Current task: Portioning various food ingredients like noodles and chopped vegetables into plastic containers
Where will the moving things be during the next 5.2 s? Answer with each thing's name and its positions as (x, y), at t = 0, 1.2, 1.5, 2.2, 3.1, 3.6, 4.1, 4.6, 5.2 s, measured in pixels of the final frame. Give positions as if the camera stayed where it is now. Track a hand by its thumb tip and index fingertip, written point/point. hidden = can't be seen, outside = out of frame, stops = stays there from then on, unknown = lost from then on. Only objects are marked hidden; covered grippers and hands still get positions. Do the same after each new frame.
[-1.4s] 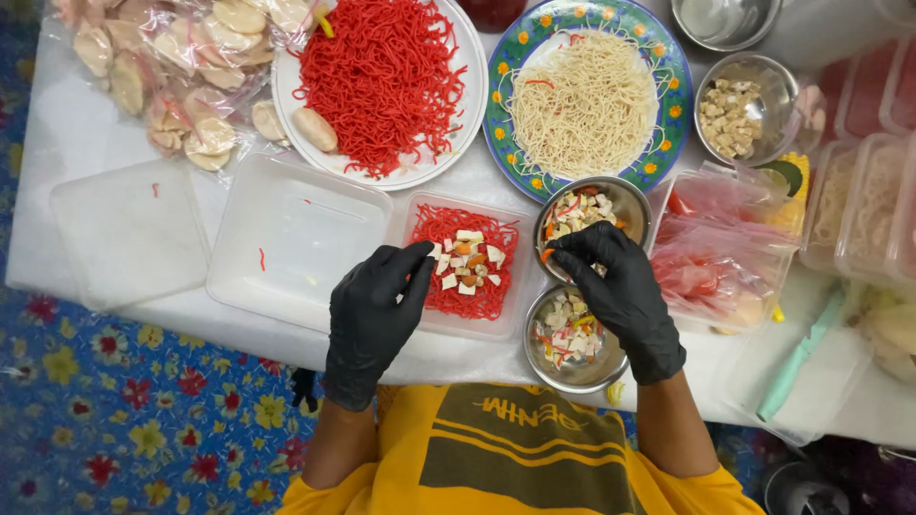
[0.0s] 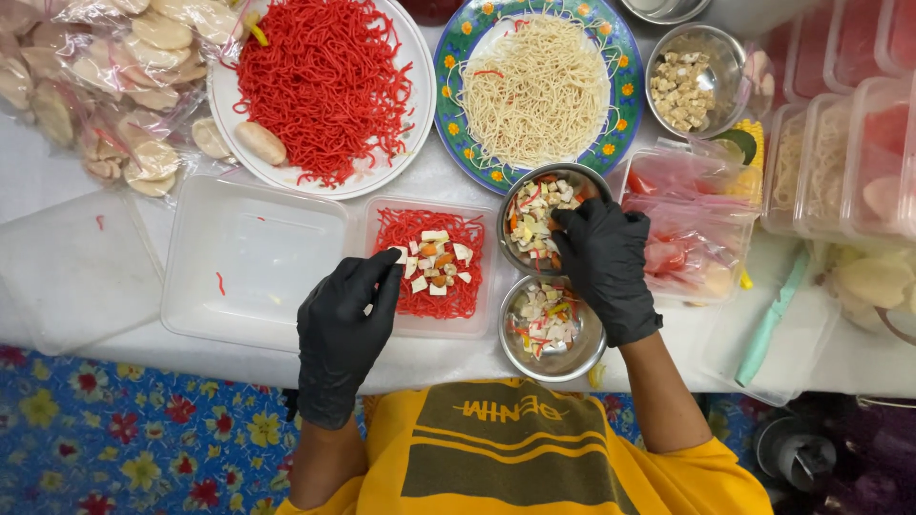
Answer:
left hand: (395, 268)/(399, 255) (363, 276)/(365, 261) (364, 276)/(365, 261) (359, 279)/(358, 266) (405, 268)/(410, 252) (408, 268)/(413, 252) (398, 270)/(401, 256) (381, 274)/(386, 258) (374, 276)/(377, 260)
right hand: (555, 234)/(556, 215) (429, 276)/(432, 263) (432, 272)/(438, 266) (405, 249)/(415, 243) (601, 232)/(601, 219) (567, 271)/(569, 261) (559, 269)/(565, 261) (452, 283)/(455, 272) (427, 287)/(428, 282)

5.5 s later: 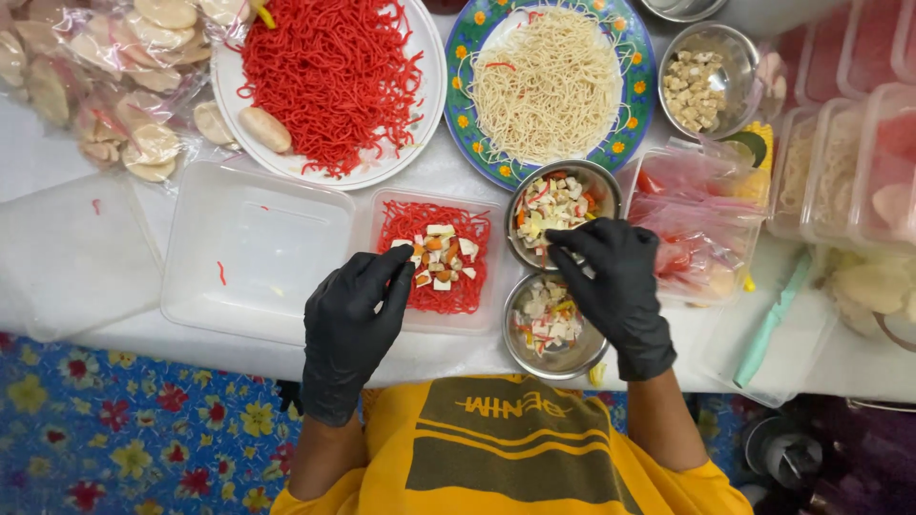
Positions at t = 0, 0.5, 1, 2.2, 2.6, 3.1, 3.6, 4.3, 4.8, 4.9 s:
left hand: (402, 265)/(410, 248) (425, 268)/(431, 252) (416, 265)/(424, 251) (387, 276)/(391, 258) (391, 274)/(394, 255) (422, 266)/(431, 249) (427, 266)/(433, 250) (408, 266)/(414, 250) (421, 260)/(427, 244) (420, 260)/(427, 244)
right hand: (553, 253)/(551, 242) (571, 270)/(575, 258) (572, 270)/(582, 266) (453, 262)/(447, 259) (447, 264)/(453, 260) (610, 237)/(610, 219) (623, 227)/(622, 214) (603, 221)/(600, 210) (600, 235)/(603, 219) (600, 253)/(601, 241)

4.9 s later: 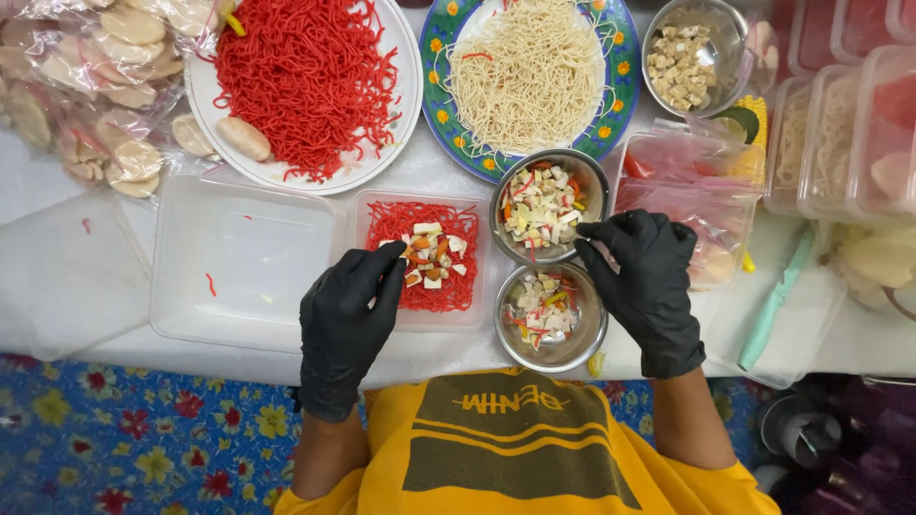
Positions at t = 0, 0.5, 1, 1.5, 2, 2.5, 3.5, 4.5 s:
small bag of red sauce: hidden hidden hidden (658, 245) (683, 244) (503, 228) (452, 212) (456, 217)
left hand: (397, 262)/(401, 246) (412, 259)/(419, 242) (418, 248)/(423, 232) (421, 253)/(426, 236) (426, 255)/(434, 238) (490, 270)/(490, 232) (425, 218)/(428, 208) (438, 211)/(438, 208)
right hand: (584, 244)/(584, 231) (678, 238)/(685, 219) (662, 248)/(669, 217) (661, 248)/(666, 238) (693, 242)/(697, 239) (510, 254)/(514, 237) (476, 224)/(476, 214) (457, 225)/(469, 207)

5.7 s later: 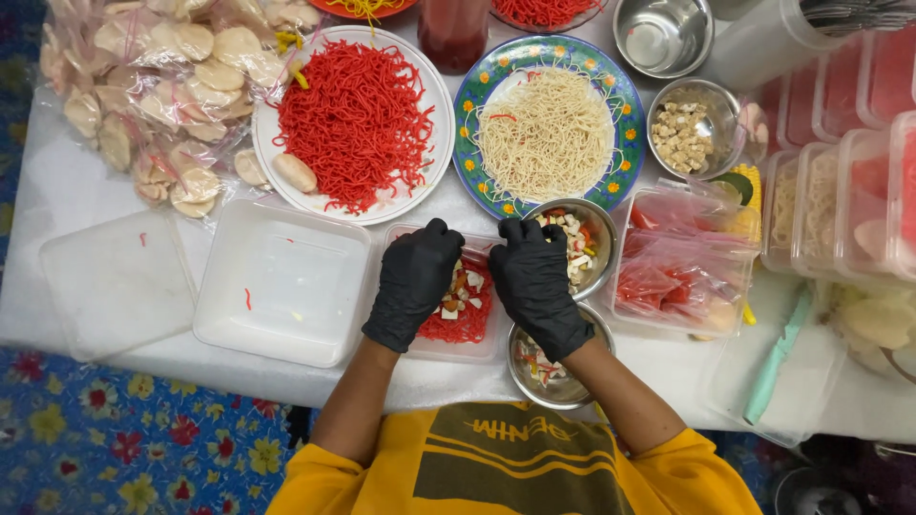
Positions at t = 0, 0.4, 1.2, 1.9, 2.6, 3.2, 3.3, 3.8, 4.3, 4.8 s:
small bag of round crackers: hidden hidden hidden hidden hidden outside outside (315, 176) (410, 268) (412, 264)
left hand: (459, 250)/(458, 237) (451, 247)/(453, 244) (432, 276)/(436, 262) (196, 83)/(177, 56) outside (220, 12)/outside outside (299, 196)/(275, 178) (407, 291)/(419, 273) (413, 294)/(428, 280)
right hand: (498, 262)/(504, 261) (498, 260)/(502, 251) (486, 264)/(486, 250) (475, 266)/(475, 252) (507, 273)/(507, 258) (527, 290)/(529, 275) (527, 289)/(529, 273) (506, 274)/(510, 259) (503, 284)/(503, 267) (509, 284)/(506, 269)

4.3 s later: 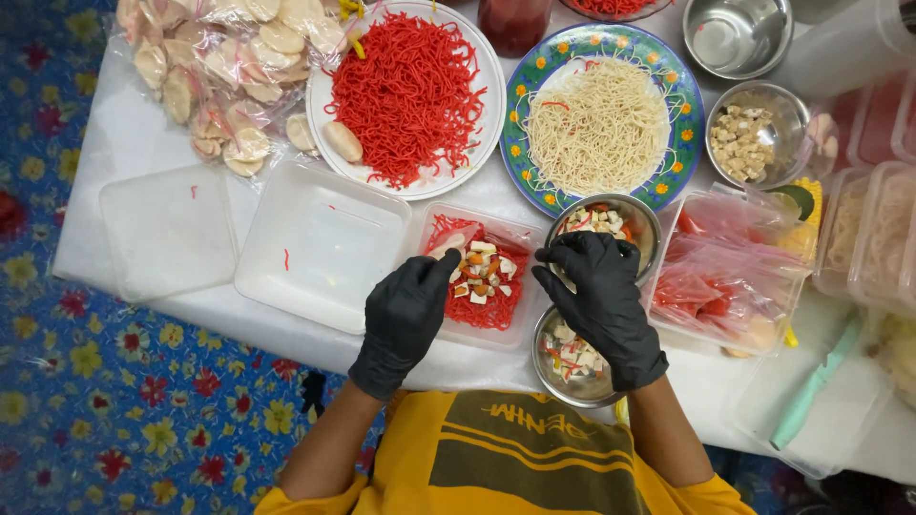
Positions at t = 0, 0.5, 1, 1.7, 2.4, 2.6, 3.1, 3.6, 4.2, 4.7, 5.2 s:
left hand: (443, 269)/(457, 253) (447, 274)/(464, 261) (449, 273)/(461, 259) (450, 271)/(461, 255) (449, 265)/(460, 249) (449, 263)/(460, 248) (459, 264)/(467, 241) (454, 267)/(464, 241) (432, 277)/(435, 267) (429, 263)/(436, 242) (467, 257)/(477, 235)
right hand: (537, 274)/(540, 257) (543, 275)/(542, 260) (532, 276)/(532, 258) (472, 240)/(476, 236) (514, 249)/(508, 229) (538, 259)/(532, 240) (582, 282)/(578, 259) (599, 298)/(600, 275) (590, 300)/(590, 276) (585, 296)/(584, 272) (626, 303)/(628, 281)

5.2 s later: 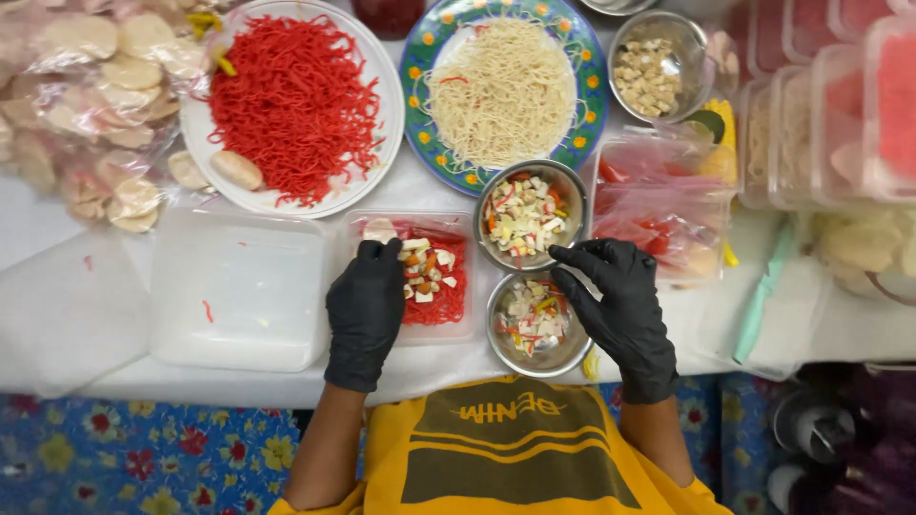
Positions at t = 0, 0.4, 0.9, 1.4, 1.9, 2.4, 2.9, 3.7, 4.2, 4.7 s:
mint green knife: (764, 288) (764, 288) (764, 288) (764, 288) (757, 304) (700, 352) (634, 339) (622, 335) stops
clear plastic lid: (760, 299) (760, 299) (760, 299) (760, 299) (760, 299) (760, 299) (760, 299) (760, 312) (786, 333) hidden
left hand: (395, 263)/(399, 238) (396, 264)/(395, 239) (407, 260)/(405, 237) (408, 264)/(405, 239) (412, 267)/(404, 240) (414, 269)/(405, 243) (397, 272)/(396, 245) (397, 278)/(390, 250) (394, 279)/(390, 252) (400, 277)/(400, 257)
right hand: (557, 273)/(554, 251) (766, 276)/(771, 255) (767, 309)/(817, 314) (776, 311)/(788, 320) (735, 339)/(744, 346) (720, 415)/(725, 398) (663, 398)/(660, 368) (750, 337)/(804, 353) (816, 402)/(821, 351) unknown

